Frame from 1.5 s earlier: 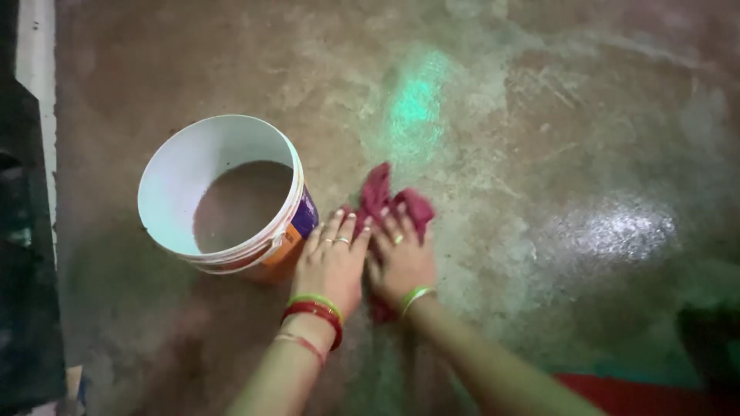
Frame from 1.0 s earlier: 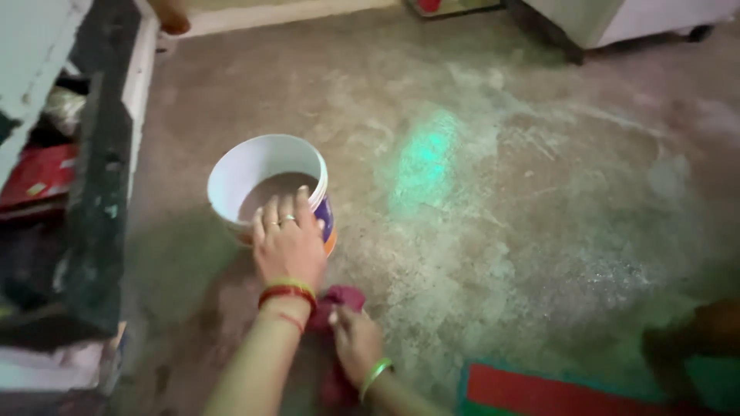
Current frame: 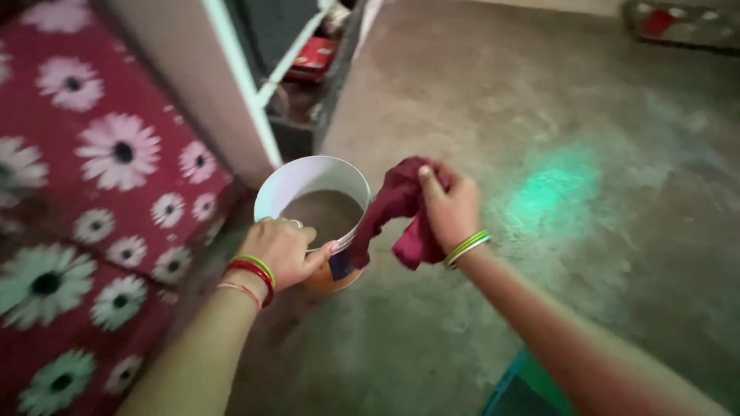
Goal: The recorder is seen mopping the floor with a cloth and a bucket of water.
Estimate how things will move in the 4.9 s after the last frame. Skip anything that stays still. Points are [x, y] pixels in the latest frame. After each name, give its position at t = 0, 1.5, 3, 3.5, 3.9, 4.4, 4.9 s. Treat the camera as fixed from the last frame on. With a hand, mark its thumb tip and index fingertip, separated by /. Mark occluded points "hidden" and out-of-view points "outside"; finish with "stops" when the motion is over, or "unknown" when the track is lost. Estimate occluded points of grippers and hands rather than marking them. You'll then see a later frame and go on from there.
white and orange plastic bucket: [314, 220] [205, 287] stops
maroon cleaning cloth: [400, 208] hidden [203, 189] [184, 221] [189, 201] [181, 251] [196, 248]
left hand: [332, 245]/[304, 246] [238, 263]/[242, 258] [235, 228]/[224, 198] [195, 218]/[193, 177] [232, 258]/[158, 165] [214, 249]/[226, 211] [224, 241]/[211, 233]
right hand: [424, 170]/[425, 169] [260, 280]/[253, 268] [198, 159]/[191, 137] [178, 249]/[170, 156] [175, 194]/[212, 167] [209, 225]/[121, 246] [201, 224]/[189, 207]

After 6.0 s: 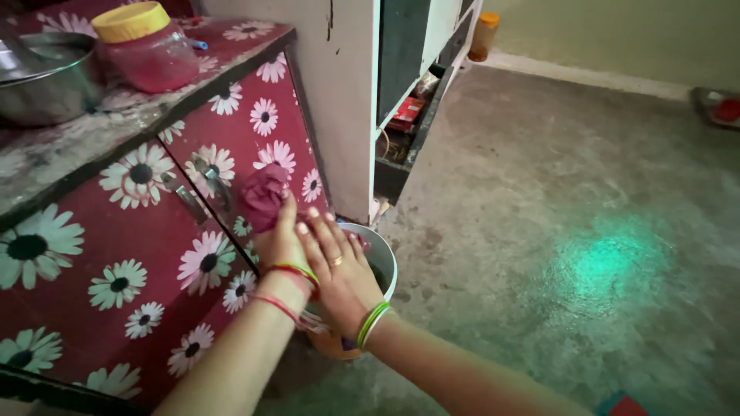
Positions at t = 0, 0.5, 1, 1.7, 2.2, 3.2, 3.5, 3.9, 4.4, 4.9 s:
maroon cleaning cloth: [268, 206] [311, 201] [327, 223] [357, 216] [435, 210] [522, 222] [519, 240] [537, 232] [541, 233] [561, 188]
left hand: [284, 192]/[286, 207] [325, 197]/[322, 189] [333, 230]/[334, 222] [342, 177]/[363, 178] [443, 171]/[437, 163] [461, 187]/[453, 194] [469, 178]/[461, 186] [535, 167]/[520, 168] [517, 215]/[506, 206] [507, 171]/[509, 154]
right hand: [318, 272]/[301, 227] [317, 226]/[327, 211] [313, 281]/[314, 276] [352, 235]/[363, 213] [449, 191]/[440, 185] [590, 169]/[580, 175] [574, 187]/[576, 179] [522, 217]/[529, 197] [584, 169]/[581, 176] [629, 155]/[628, 151]

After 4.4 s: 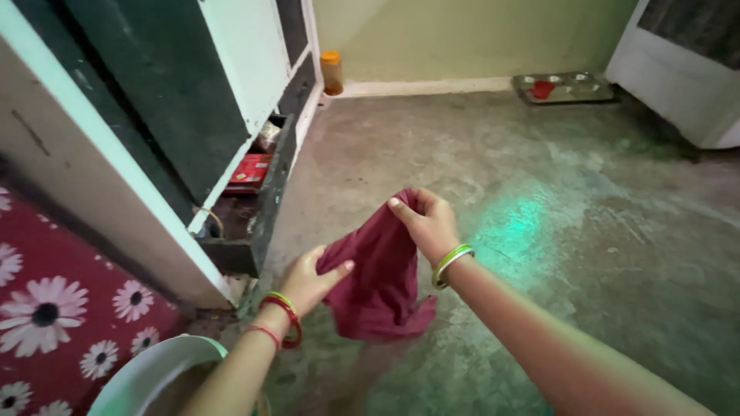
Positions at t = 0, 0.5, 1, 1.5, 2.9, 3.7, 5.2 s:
maroon cleaning cloth: [376, 272] [386, 221] [390, 305] [383, 293] [356, 247] [418, 258] [327, 197]
left hand: [348, 261]/[345, 250] [332, 217]/[332, 199] [365, 309]/[358, 277] [335, 279]/[342, 268] [343, 267]/[341, 240] [341, 266]/[328, 230] [322, 252]/[325, 224]
right hand: [392, 202]/[395, 207] [432, 175]/[432, 172] [409, 288]/[413, 279] [348, 270]/[383, 248] [336, 267]/[332, 243] [403, 238]/[418, 211] [301, 212]/[296, 195]

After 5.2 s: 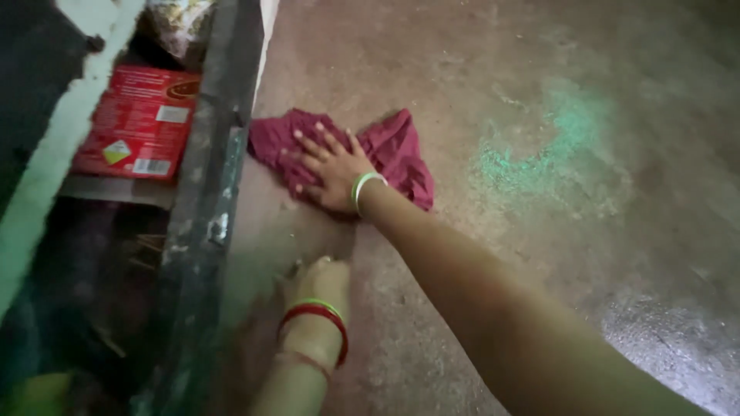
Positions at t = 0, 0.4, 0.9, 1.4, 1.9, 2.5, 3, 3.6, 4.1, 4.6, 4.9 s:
maroon cleaning cloth: [345, 158] [355, 299] [367, 317] [371, 404] [459, 414] outside outside outside outside outside outside
left hand: [347, 304]/[349, 238] [343, 309]/[342, 285] [353, 335]/[351, 306] outside/[338, 402] outside outside/[437, 383] outside outside outside outside outside
right hand: [300, 193]/[287, 153] [307, 335]/[283, 314] [334, 404]/[312, 374] outside outside/[405, 402] [583, 412]/[625, 374] outside unknown

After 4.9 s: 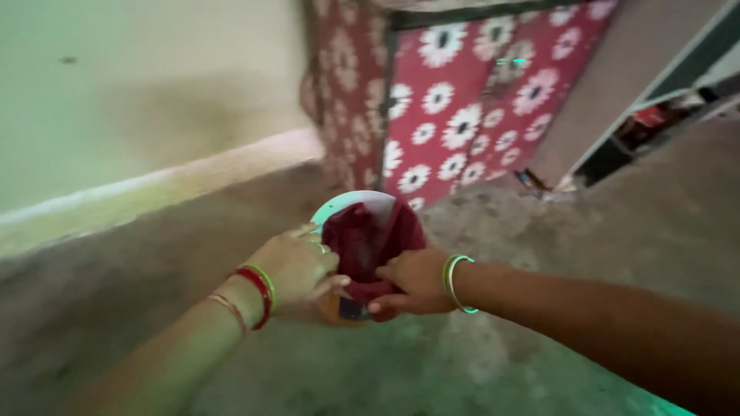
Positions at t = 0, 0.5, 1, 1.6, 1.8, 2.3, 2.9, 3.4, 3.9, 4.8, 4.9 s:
white and orange plastic bucket: [362, 257] [217, 263] [225, 273] [205, 276] stops
maroon cleaning cloth: [370, 245] [216, 248] [243, 246] [206, 262] [197, 241] [170, 236] [195, 215] [189, 218] [159, 269] [206, 251] [196, 241]
left hand: [343, 281]/[319, 274] [194, 254]/[173, 271] [187, 262]/[192, 265] [187, 294]/[207, 219] [213, 300]/[221, 232] [156, 219]/[139, 174] [176, 237]/[175, 174] [199, 238]/[197, 201] [201, 263]/[203, 225] [193, 248]/[194, 227] [182, 239]/[189, 213]
right hand: [375, 313]/[388, 286] [222, 297]/[242, 284] [233, 309]/[219, 282] [211, 259]/[216, 242] [183, 216]/[181, 196] [223, 227]/[239, 161] [214, 209]/[220, 188] [204, 243]/[195, 205] [194, 243]/[123, 210] [210, 260]/[221, 244] [192, 273]/[211, 237]

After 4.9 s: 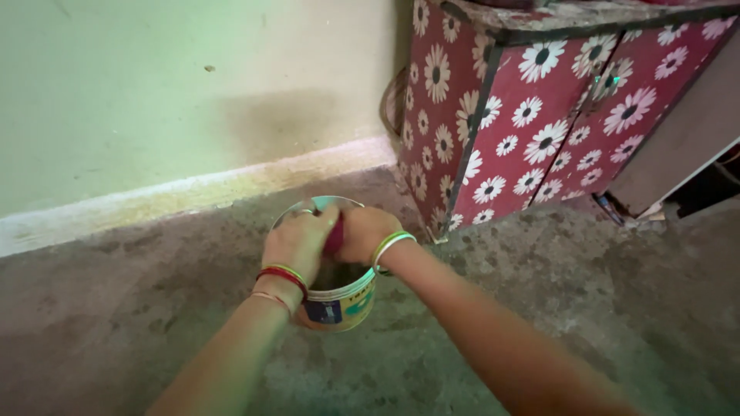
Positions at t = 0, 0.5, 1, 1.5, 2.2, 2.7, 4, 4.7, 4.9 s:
maroon cleaning cloth: [334, 237] [330, 232] [331, 242] [331, 241] [515, 198] [503, 247] [584, 269] [585, 241] [589, 228]
left hand: [324, 234]/[332, 212] [347, 262]/[348, 228] [340, 244]/[331, 227] [333, 237]/[324, 229] [497, 208]/[497, 160] [506, 173]/[496, 178] [568, 273]/[558, 249] [539, 260]/[542, 236] [543, 255]/[542, 231]
right hand: [331, 265]/[342, 235] [341, 230]/[299, 211] [334, 228]/[331, 220] [343, 236]/[333, 216] [520, 226]/[533, 181] [545, 227]/[540, 192] [595, 327]/[597, 314] [569, 231]/[598, 211] [576, 211]/[596, 192]

